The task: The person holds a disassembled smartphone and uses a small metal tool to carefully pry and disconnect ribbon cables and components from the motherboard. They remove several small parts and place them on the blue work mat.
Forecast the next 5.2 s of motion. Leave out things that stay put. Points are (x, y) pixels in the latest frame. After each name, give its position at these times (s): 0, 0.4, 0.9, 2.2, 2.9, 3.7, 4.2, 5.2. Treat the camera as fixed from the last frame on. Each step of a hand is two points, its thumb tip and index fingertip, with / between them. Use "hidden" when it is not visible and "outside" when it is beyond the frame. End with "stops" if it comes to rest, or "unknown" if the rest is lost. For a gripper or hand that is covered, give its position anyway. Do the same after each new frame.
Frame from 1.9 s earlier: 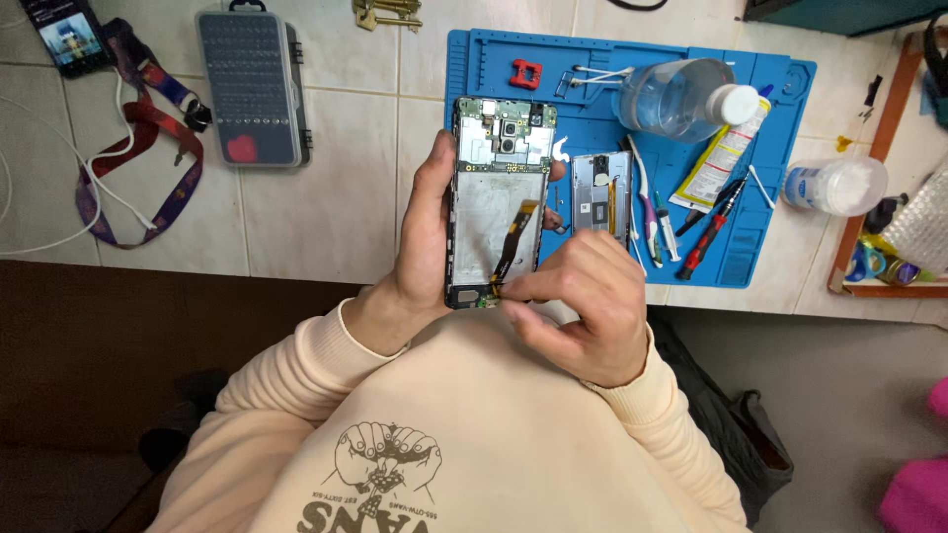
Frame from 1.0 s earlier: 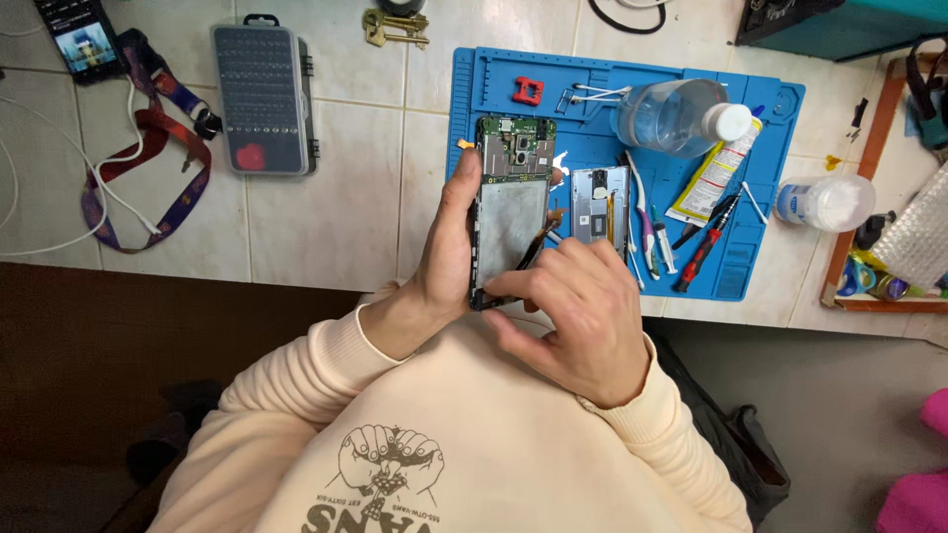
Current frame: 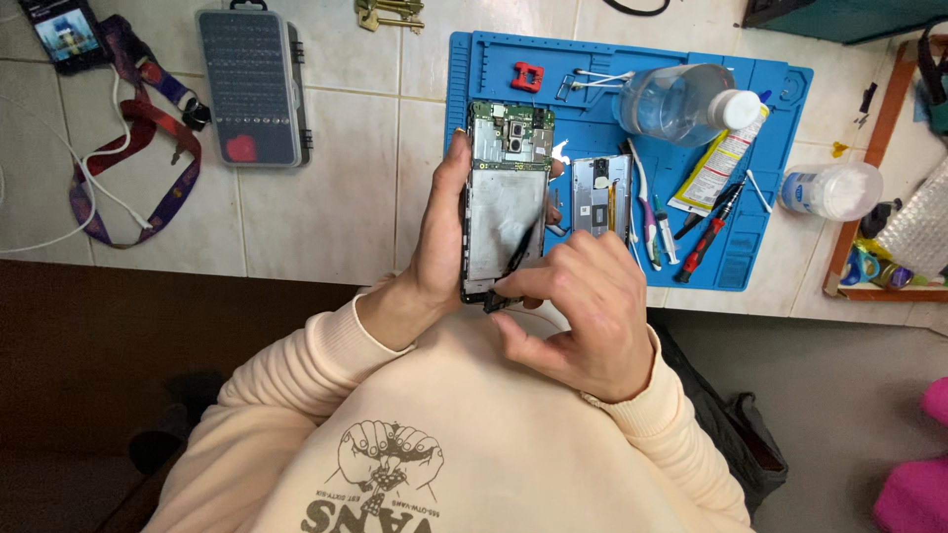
opened smartphone chassis: (507, 203) (506, 201) (504, 200) (425, 164) (421, 164) (410, 163) stops
black speaker module: (498, 302) (513, 303) (587, 286) (563, 159) (539, 184) (516, 200) (502, 197) (505, 213)
phone motherboard with metal shields: (511, 136) (512, 135) (511, 135) (416, 97) (411, 97) (399, 96) stops
left hand: (455, 133)/(550, 159) (454, 134)/(545, 148) (453, 132)/(550, 148) (359, 105)/(458, 100) (354, 107)/(457, 104) (342, 109)/(440, 96) stops
right hand: (488, 306)/(506, 287) (504, 313)/(522, 286) (604, 300)/(614, 250) (587, 156)/(577, 143) (561, 172)/(550, 155) (510, 213)/(516, 196) (518, 212)/(517, 193) (519, 201)/(524, 200)

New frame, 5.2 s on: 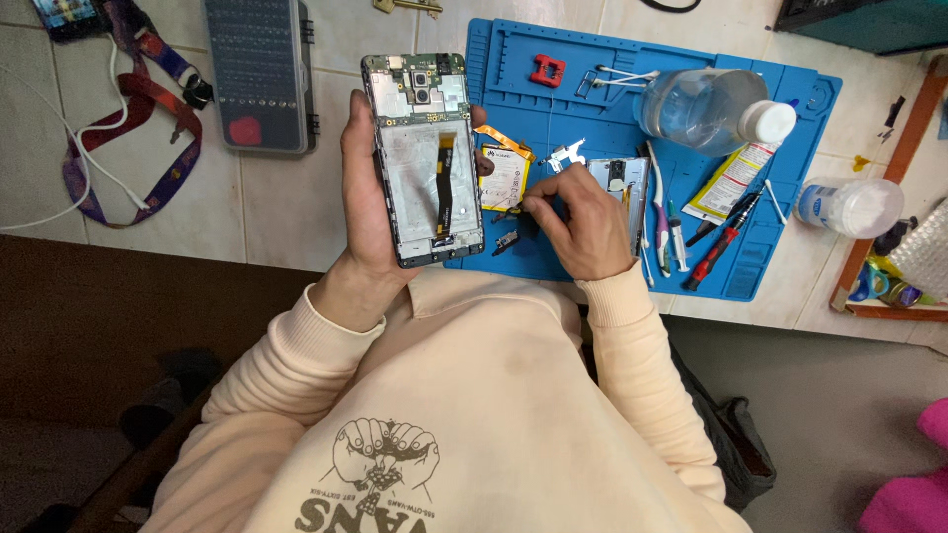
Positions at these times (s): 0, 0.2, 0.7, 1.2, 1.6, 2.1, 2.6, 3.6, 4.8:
opened smartphone chassis: (424, 160) (421, 159) (416, 160) (415, 159) (412, 156) (403, 155) (400, 153) (416, 160) (483, 210)
black speaker module: (514, 210) (514, 209) (506, 202) (498, 195) stops
small green circuit board: hidden hidden (518, 185) (574, 202) (562, 214) (585, 152) hidden hidden hidden
phone motherboard with metal shields: (416, 89) (415, 88) (408, 89) (406, 89) (402, 85) (390, 84) (386, 81) (407, 88) (489, 145)
left hand: (355, 100)/(458, 91) (354, 100)/(459, 93) (347, 101)/(448, 88) (347, 97)/(448, 83) (341, 96)/(447, 87) (329, 94)/(434, 82) (327, 95)/(430, 76) (342, 96)/(451, 85) (424, 125)/(544, 162)
right hand: (530, 199)/(535, 198) (525, 189)/(528, 187) (493, 189)/(494, 186) (627, 141)/(595, 127) (594, 192)/(587, 169) (565, 152)/(573, 130) (554, 133)/(528, 113) (536, 137)/(511, 122) (508, 269)/(560, 211)

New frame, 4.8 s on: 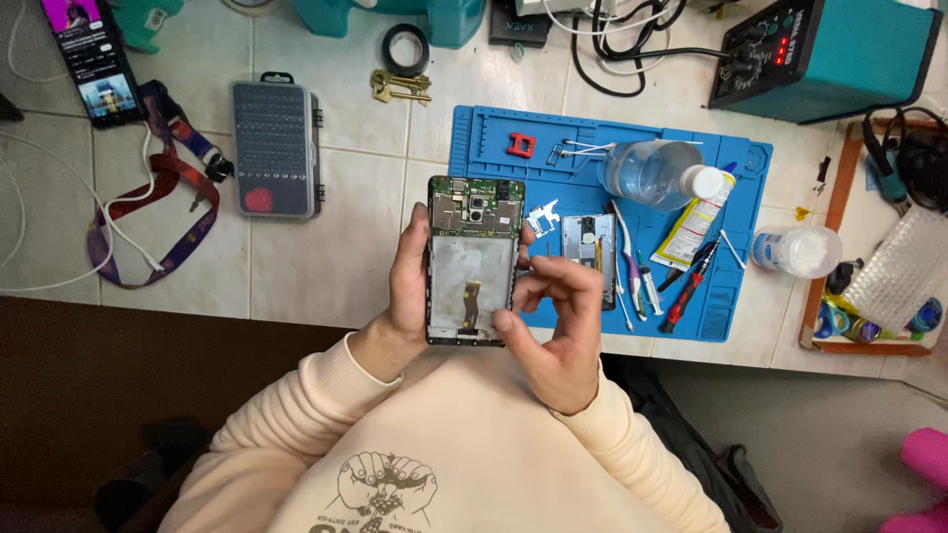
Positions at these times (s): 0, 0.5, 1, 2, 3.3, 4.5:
opened smartphone chassis: (472, 261) (456, 237) (473, 240) (488, 276) (427, 238) (461, 230)
phone motherboard with metal shields: (476, 207) (454, 188) (476, 186) (496, 223) (537, 201) (491, 181)
left hand: (421, 192)/(522, 220) (399, 180)/(490, 198) (440, 192)/(479, 165) (475, 230)/(540, 244) (378, 206)/(463, 201) (414, 191)/(495, 194)
right hand: (497, 313)/(540, 260) (491, 285)/(490, 275) (506, 291)/(504, 279) (500, 242)/(505, 201) (533, 218)/(547, 180) (506, 255)/(495, 242)

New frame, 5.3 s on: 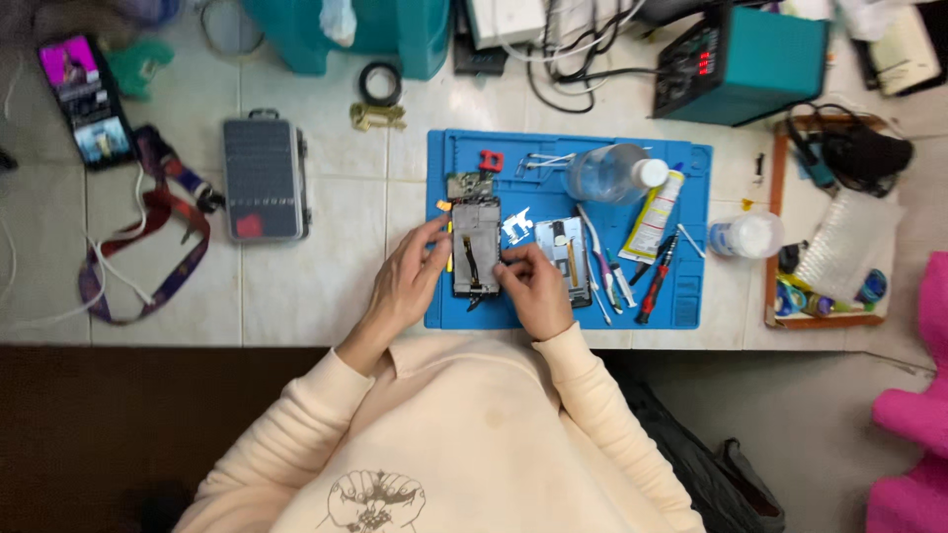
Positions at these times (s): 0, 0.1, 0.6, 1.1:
opened smartphone chassis: (476, 247) (477, 247) (470, 268) (470, 268)
left hand: (448, 241)/(446, 218) (446, 242)/(446, 221) (429, 298)/(453, 296) (429, 315)/(477, 314)
right hand: (498, 269)/(504, 257) (500, 268)/(506, 256) (559, 346)/(586, 366) (620, 377)/(611, 389)

